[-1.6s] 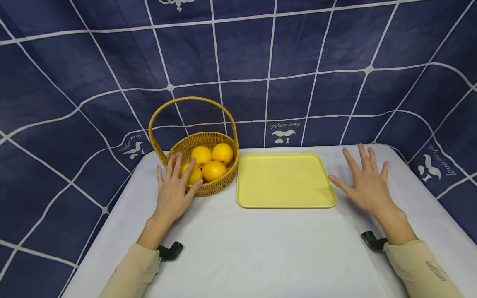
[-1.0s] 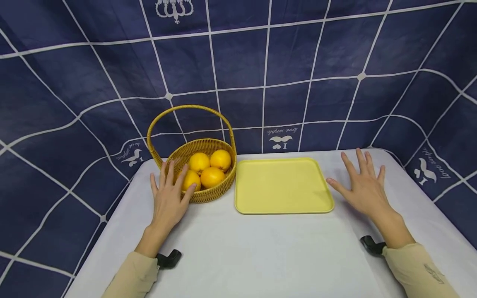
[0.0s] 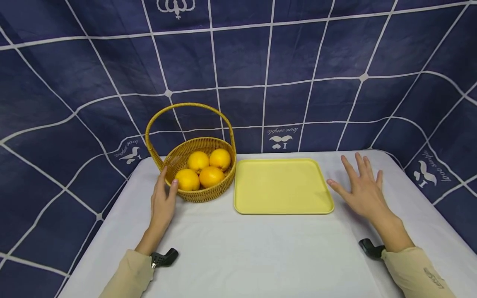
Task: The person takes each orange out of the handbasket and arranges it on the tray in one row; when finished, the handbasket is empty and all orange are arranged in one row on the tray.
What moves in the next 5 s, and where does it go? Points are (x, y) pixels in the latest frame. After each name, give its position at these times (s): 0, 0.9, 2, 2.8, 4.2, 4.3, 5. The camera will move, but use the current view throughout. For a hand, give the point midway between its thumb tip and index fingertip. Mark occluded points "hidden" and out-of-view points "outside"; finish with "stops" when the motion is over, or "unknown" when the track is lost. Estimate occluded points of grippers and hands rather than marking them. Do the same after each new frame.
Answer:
orange: (211, 177) (211, 177) (211, 177) (208, 177) (221, 162) (226, 162) (247, 167)
right hand: (337, 169) (324, 169) (221, 161) (200, 174) (215, 159) (221, 157) (245, 162)

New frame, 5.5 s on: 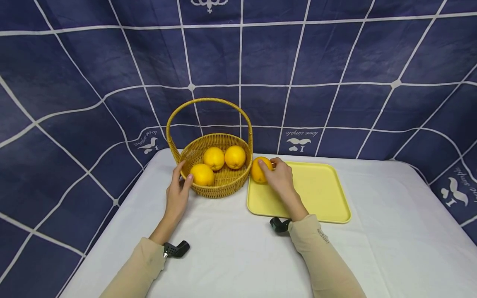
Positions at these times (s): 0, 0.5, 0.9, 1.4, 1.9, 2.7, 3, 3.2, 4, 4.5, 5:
orange: (202, 175) (202, 175) (202, 175) (202, 175) (200, 175) (200, 173) (206, 169) (213, 164) (272, 152) (285, 166) (283, 170)
right hand: (263, 162) (265, 154) (251, 154) (215, 159) (195, 167) (194, 171) (200, 166) (207, 161) (270, 147) (285, 159) (285, 163)

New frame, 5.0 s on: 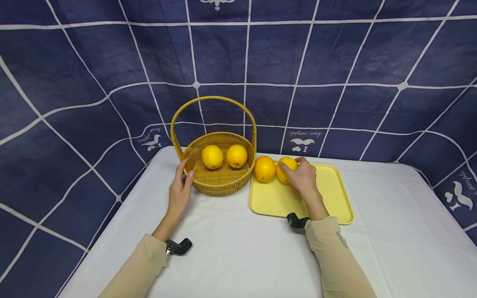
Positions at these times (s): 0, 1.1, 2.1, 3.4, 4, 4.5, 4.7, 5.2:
orange: (212, 156) (212, 156) (212, 156) (206, 157) (206, 156) (215, 156) (222, 156) (248, 160)
right hand: (288, 163) (287, 148) (243, 154) (202, 151) (203, 150) (212, 150) (220, 150) (247, 154)

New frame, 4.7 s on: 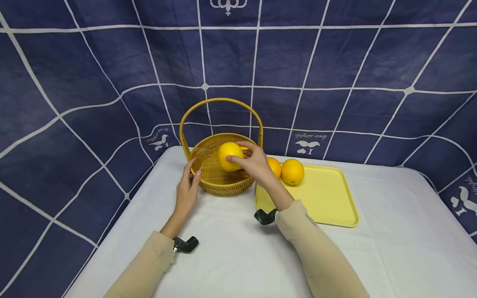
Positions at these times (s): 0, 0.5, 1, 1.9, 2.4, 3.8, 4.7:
orange: (230, 156) (256, 161) (285, 160) (317, 172) stops
right hand: (228, 150) (254, 155) (286, 153) (320, 167) (320, 165) (323, 155) (288, 155)

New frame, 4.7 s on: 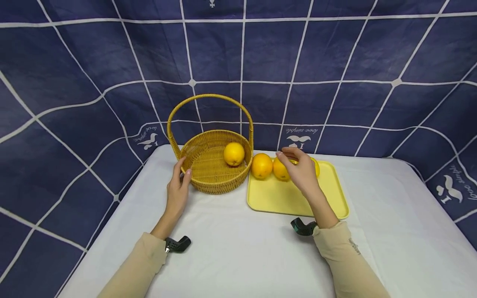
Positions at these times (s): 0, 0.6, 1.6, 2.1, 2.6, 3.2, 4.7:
orange: (234, 153) (234, 153) (226, 156) (224, 153) (228, 151) (262, 160) (335, 160)
right hand: (278, 151) (232, 145) (218, 149) (218, 146) (223, 143) (259, 153) (337, 153)

